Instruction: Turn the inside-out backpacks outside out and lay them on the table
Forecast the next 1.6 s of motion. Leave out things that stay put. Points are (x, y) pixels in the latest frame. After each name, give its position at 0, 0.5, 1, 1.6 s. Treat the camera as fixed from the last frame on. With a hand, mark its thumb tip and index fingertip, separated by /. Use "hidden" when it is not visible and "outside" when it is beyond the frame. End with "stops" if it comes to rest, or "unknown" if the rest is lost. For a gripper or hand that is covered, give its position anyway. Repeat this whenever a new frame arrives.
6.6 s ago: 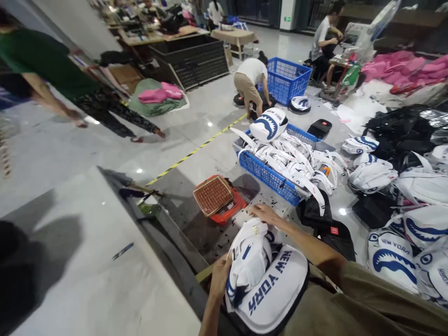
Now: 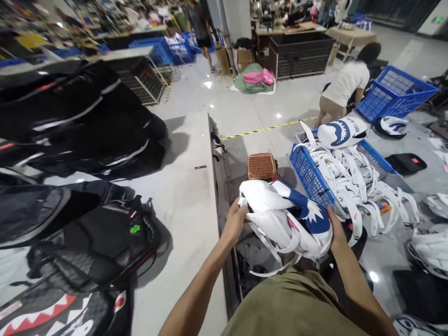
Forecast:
white New York shark backpack: (287, 219) (273, 216) (276, 225) (273, 222)
left hand: (249, 207)/(250, 202) (249, 207)/(248, 205) (252, 228)/(250, 216) (271, 247)/(268, 233)

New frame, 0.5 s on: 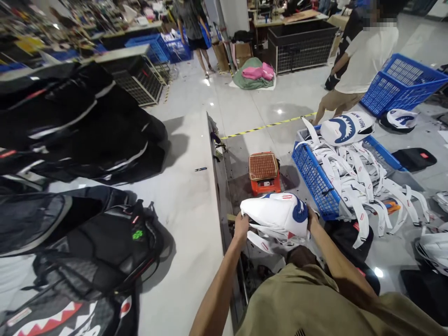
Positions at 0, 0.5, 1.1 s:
white New York shark backpack: (276, 219) (279, 230) (276, 226)
left hand: (250, 211)/(250, 208) (254, 233)/(252, 219) (274, 251)/(271, 237)

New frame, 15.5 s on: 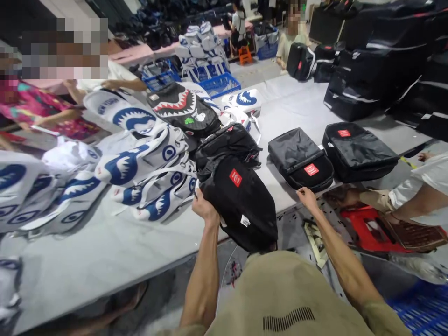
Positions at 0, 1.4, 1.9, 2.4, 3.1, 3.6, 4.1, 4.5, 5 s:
black backpack with red label: hidden (250, 217) (260, 213) (252, 208) (243, 202) (232, 203) (227, 213) (233, 210) (243, 192)
right hand: (297, 191)/(297, 192) (263, 212)/(267, 209) (282, 201)/(281, 208) (303, 196)/(300, 205) (306, 222)/(305, 226) (305, 233)/(305, 238) (300, 239)/(301, 244) (309, 243)/(310, 248) (314, 212)/(312, 204)

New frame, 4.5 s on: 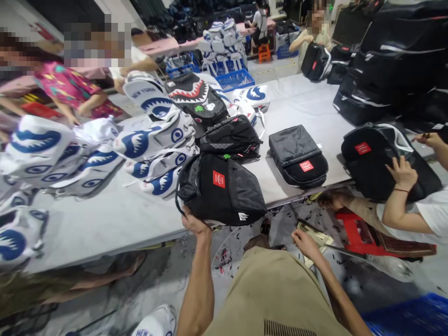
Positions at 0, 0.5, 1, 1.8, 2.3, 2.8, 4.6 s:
black backpack with red label: (221, 190) (234, 176) (233, 162) (253, 135) (279, 111) (323, 95) (322, 106)
black backpack with red label: (298, 157) (298, 157) (295, 151) (317, 151) (318, 167) hidden (308, 157)
left hand: (184, 205)/(191, 205) (204, 184)/(211, 185) (208, 175)/(215, 181) (239, 125)/(243, 135) (270, 91)/(271, 105) (313, 123)/(314, 116) unknown
right hand: (292, 234)/(292, 239) (301, 207)/(301, 200) (301, 180)/(298, 171) (324, 185)/(321, 187) (318, 201)/(315, 206) unknown

